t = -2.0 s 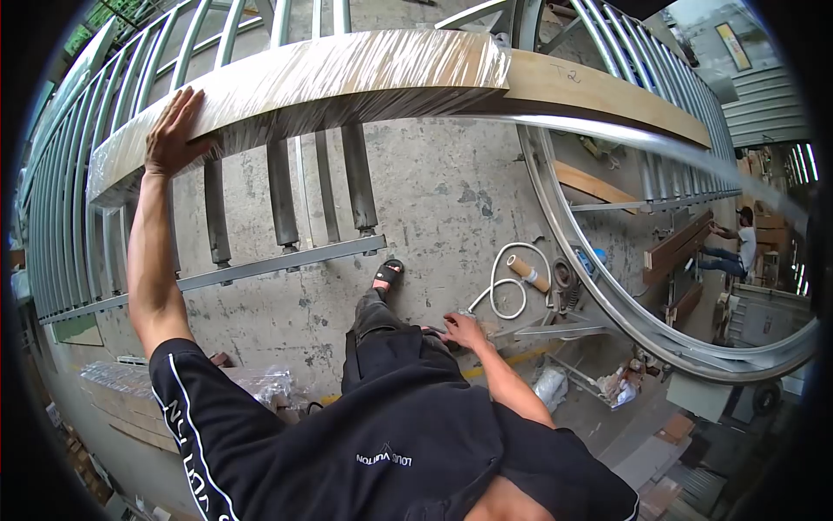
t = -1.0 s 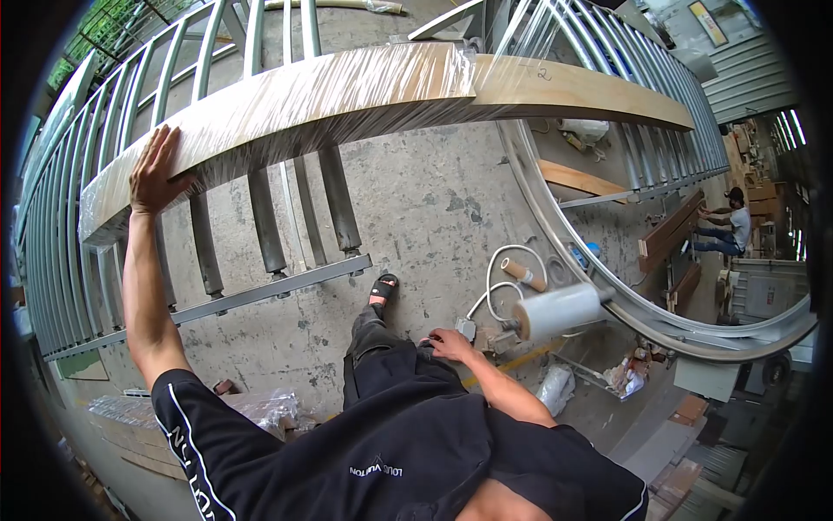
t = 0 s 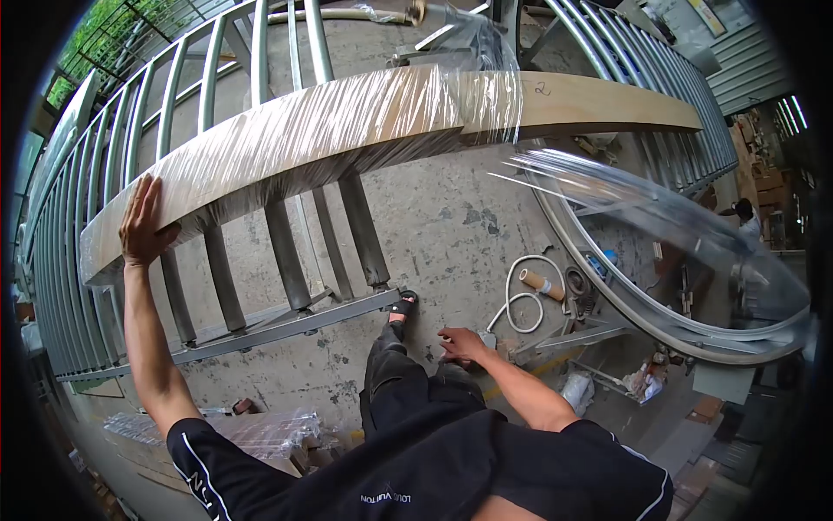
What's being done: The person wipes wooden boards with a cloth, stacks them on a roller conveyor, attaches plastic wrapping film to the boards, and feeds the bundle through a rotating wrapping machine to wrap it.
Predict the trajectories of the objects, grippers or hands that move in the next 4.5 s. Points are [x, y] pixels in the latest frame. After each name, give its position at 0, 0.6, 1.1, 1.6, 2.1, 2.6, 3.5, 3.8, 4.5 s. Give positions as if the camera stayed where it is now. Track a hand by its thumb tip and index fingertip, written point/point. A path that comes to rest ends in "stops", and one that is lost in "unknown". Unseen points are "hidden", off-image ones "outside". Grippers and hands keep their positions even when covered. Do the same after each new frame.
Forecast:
long bundle of wooden boards, partly film-wrapped: [388, 112] [366, 122] [382, 119] [394, 118] [368, 120] [342, 127] [366, 123] [357, 125] [344, 129]
left hand: [167, 221]/[156, 178] [165, 231]/[143, 188] [224, 174]/[207, 140] [217, 173]/[204, 144] [196, 185]/[184, 156] [171, 190]/[163, 165] [153, 197]/[147, 179] [142, 204]/[137, 185] [184, 184]/[174, 160]
right hand: [441, 343]/[440, 332] [343, 200]/[332, 145] [347, 189]/[344, 126] [375, 363]/[364, 339] [428, 355]/[423, 346] [443, 361]/[439, 350] [432, 348]/[428, 341] [442, 266]/[445, 253] [388, 207]/[387, 170]

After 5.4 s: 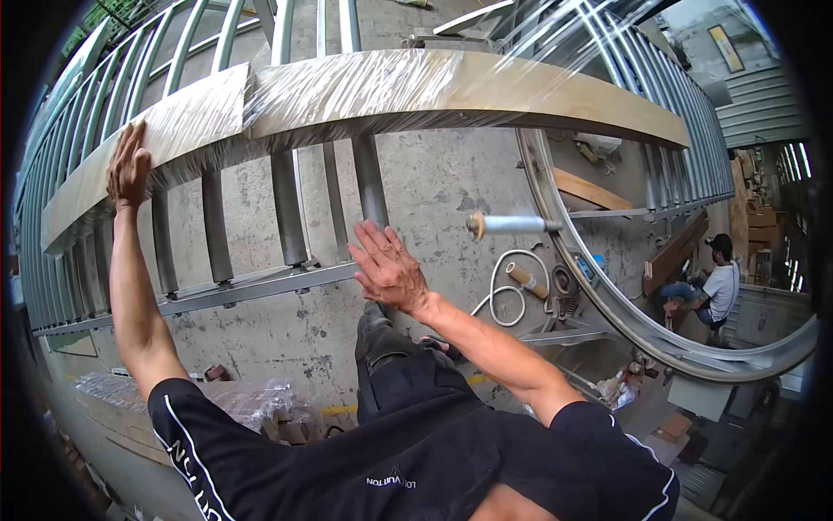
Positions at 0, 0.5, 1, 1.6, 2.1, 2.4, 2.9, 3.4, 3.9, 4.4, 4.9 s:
long bundle of wooden boards, partly film-wrapped: [349, 91] [347, 93] [336, 95] [343, 94] [364, 92] [374, 91] [376, 92] [420, 89] [413, 89] [432, 90] [426, 88]
left hand: [144, 148]/[138, 122] [139, 146]/[137, 122] [139, 148]/[135, 123] [172, 121]/[165, 96] [179, 126]/[166, 101] [177, 123]/[165, 101] [172, 121]/[165, 100] [180, 117]/[170, 96] [252, 95]/[237, 73] [243, 92]/[232, 75] [243, 90]/[231, 76]
right hand: [358, 275]/[356, 247] [364, 270]/[356, 248] [366, 240]/[368, 196] [413, 151]/[421, 104] [393, 279]/[388, 248] [406, 269]/[399, 248] [429, 236]/[427, 195] [450, 163]/[469, 104] [427, 222]/[434, 173] [460, 263]/[457, 238] [465, 260]/[463, 236]

